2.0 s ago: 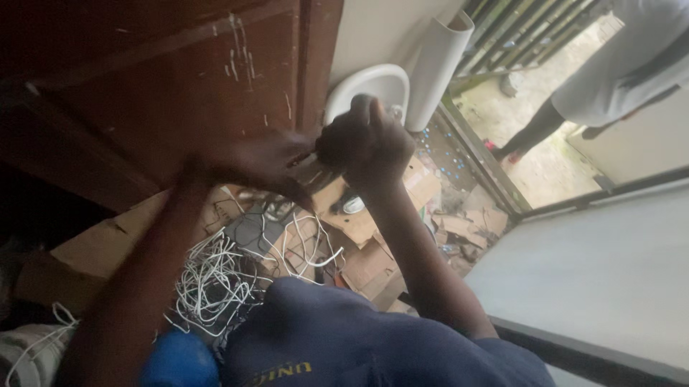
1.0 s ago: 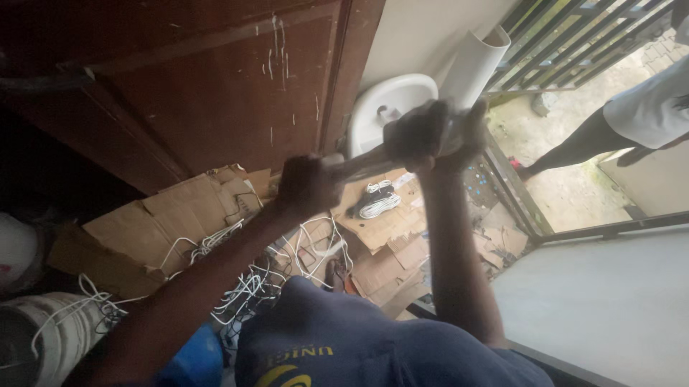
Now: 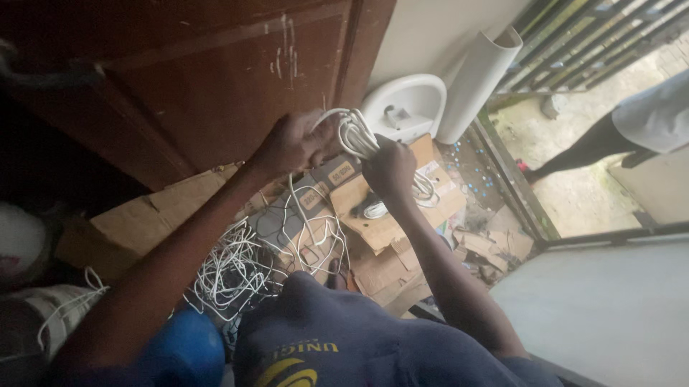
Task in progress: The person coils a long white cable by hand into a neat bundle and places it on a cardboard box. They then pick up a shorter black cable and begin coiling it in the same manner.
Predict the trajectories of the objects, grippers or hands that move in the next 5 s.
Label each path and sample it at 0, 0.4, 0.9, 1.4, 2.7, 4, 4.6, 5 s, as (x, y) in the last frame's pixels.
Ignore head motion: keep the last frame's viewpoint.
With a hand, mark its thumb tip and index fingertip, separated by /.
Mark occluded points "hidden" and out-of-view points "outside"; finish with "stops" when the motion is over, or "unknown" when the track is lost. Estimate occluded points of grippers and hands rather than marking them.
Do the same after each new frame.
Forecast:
long white cable: (379, 159) (374, 139) (384, 120) (383, 128) (382, 149) (385, 174) (376, 160) (382, 156)
left hand: (328, 127)/(331, 133) (331, 129)/(335, 148) (356, 149)/(366, 139) (355, 177)/(354, 168) (360, 183)/(349, 182) (332, 132)/(330, 153) (340, 171)/(340, 183) (352, 184)/(348, 183)
right hand: (360, 150)/(366, 145) (352, 143)/(354, 146) (367, 134)/(358, 133) (365, 121)/(361, 135) (395, 120)/(382, 119) (363, 172)/(367, 175) (369, 155)/(368, 145) (376, 143)/(377, 140)

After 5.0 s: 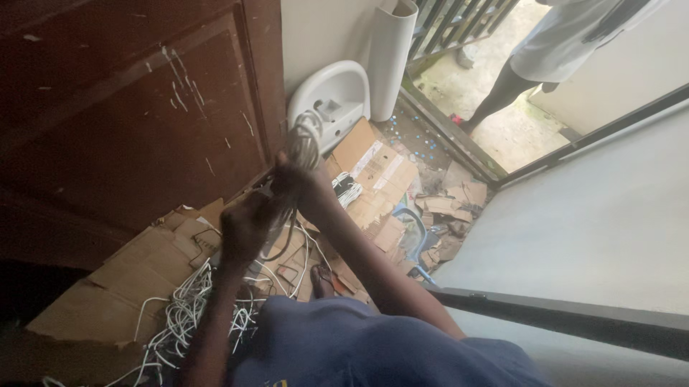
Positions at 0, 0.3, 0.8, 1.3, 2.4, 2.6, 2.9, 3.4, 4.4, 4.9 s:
long white cable: (296, 167) (336, 132) (285, 163) (287, 161) (124, 138) (121, 138) (124, 146) (241, 172) (261, 202) (245, 208)
left hand: (277, 203)/(275, 202) (226, 227)/(221, 227) (289, 219)/(281, 199) (283, 205)/(282, 199) (211, 157)/(201, 170) (208, 151)/(194, 170) (198, 145)/(182, 157) (270, 210)/(258, 221) (288, 234)/(282, 212) (261, 218)/(265, 227)
right hand: (283, 157)/(285, 153) (333, 111)/(327, 106) (262, 166)/(275, 146) (264, 161)/(273, 146) (239, 219)/(232, 194) (244, 226)/(240, 227) (260, 230)/(263, 237) (287, 209)/(297, 204) (279, 205)/(289, 194) (313, 189)/(319, 183)

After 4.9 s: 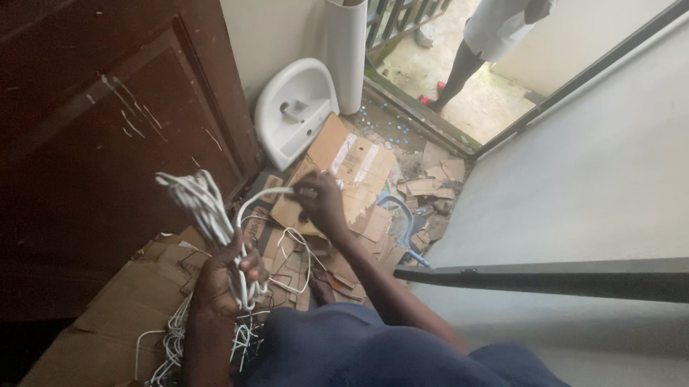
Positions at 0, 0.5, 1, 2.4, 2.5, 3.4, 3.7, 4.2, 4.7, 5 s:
long white cable: (221, 231) (272, 245) (272, 220) (249, 227) (254, 227) (266, 200) (277, 202) (275, 200) (196, 188) (146, 195)
left hand: (239, 238)/(245, 246) (291, 277)/(281, 288) (284, 265)/(291, 269) (259, 261)/(247, 254) (256, 257)/(245, 250) (280, 245)/(264, 218) (299, 236)/(290, 227) (300, 235)/(291, 224) (245, 189)/(235, 188) (174, 180)/(177, 195)
right hand: (287, 199)/(292, 191) (270, 179)/(259, 171) (319, 123)/(264, 135) (240, 230)/(221, 211) (244, 235)/(226, 209) (239, 202)/(241, 181) (263, 214)/(250, 179) (256, 171)/(258, 166) (240, 220)/(216, 181) (253, 242)/(228, 216)

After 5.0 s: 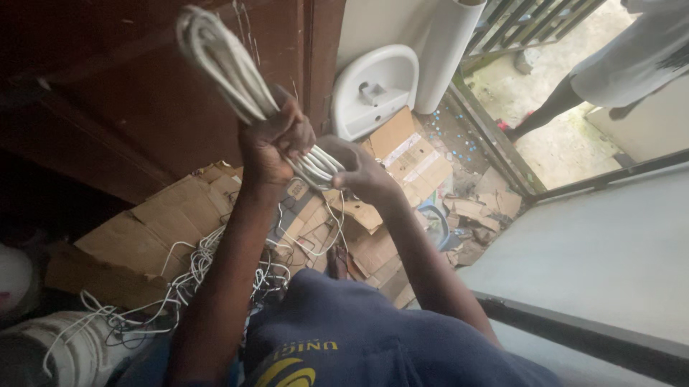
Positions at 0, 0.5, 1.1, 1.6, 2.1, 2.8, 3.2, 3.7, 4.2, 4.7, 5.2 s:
long white cable: (261, 108) (255, 106) (299, 120) (336, 148) (324, 101) (233, 91) (217, 87) (221, 117) (202, 102) (245, 111) (266, 115)
left hand: (293, 102)/(288, 117) (253, 81)/(264, 108) (275, 108)/(286, 113) (292, 170)/(266, 136) (333, 124)/(319, 110) (282, 96)/(274, 100) (234, 64)/(249, 85) (206, 91)/(225, 112) (171, 79)/(197, 91) (211, 85)/(224, 93) (241, 97)/(248, 88)
right hand: (334, 186)/(310, 156) (361, 132)/(361, 108) (326, 114)/(324, 103) (351, 105)/(353, 101) (290, 115)/(304, 78) (303, 172)/(306, 128) (320, 140)/(328, 120) (299, 155)/(299, 144) (328, 142)/(316, 157) (304, 161)/(308, 65) (270, 150)/(274, 80)

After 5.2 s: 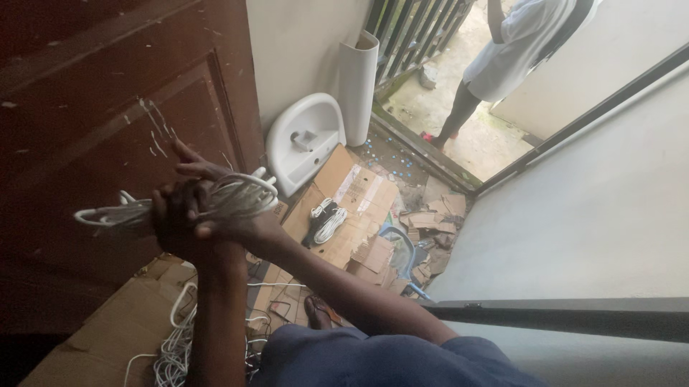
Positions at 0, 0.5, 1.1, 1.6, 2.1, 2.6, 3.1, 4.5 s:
long white cable: (188, 204) (212, 196) (249, 200) (233, 223) (209, 216) (219, 218) (190, 229) (198, 243)
left hand: (163, 192)/(168, 183) (190, 204)/(198, 186) (233, 230)/(224, 205) (268, 221)/(260, 219) (231, 200)/(224, 199) (255, 214)/(225, 193) (217, 218)/(198, 216) (251, 238)/(240, 209)
right hand: (195, 238)/(185, 174) (213, 204)/(209, 174) (236, 212)/(236, 202) (234, 263)/(227, 200) (222, 255)/(226, 230) (228, 253)/(224, 230) (229, 256)/(235, 233) (276, 238)/(268, 225)

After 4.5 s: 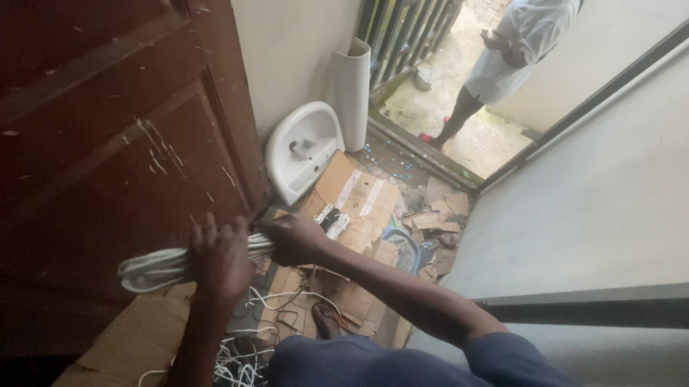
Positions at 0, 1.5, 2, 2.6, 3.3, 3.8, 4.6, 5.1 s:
long white cable: (196, 260) (251, 229) (253, 218) (205, 215) (190, 194) (187, 231) (261, 194) (280, 205)
left hand: (249, 251)/(236, 223) (251, 211)/(249, 214) (266, 196)/(260, 197) (203, 199)/(193, 201) (201, 189)/(181, 184) (148, 218)/(155, 235) (220, 220)/(232, 203) (260, 275)/(233, 238)
right hand: (274, 248)/(265, 236) (243, 224)/(244, 175) (234, 194)/(244, 147) (271, 221)/(259, 224) (262, 238)/(253, 204) (273, 228)/(281, 185) (259, 192)/(257, 181) (256, 215)/(260, 202)

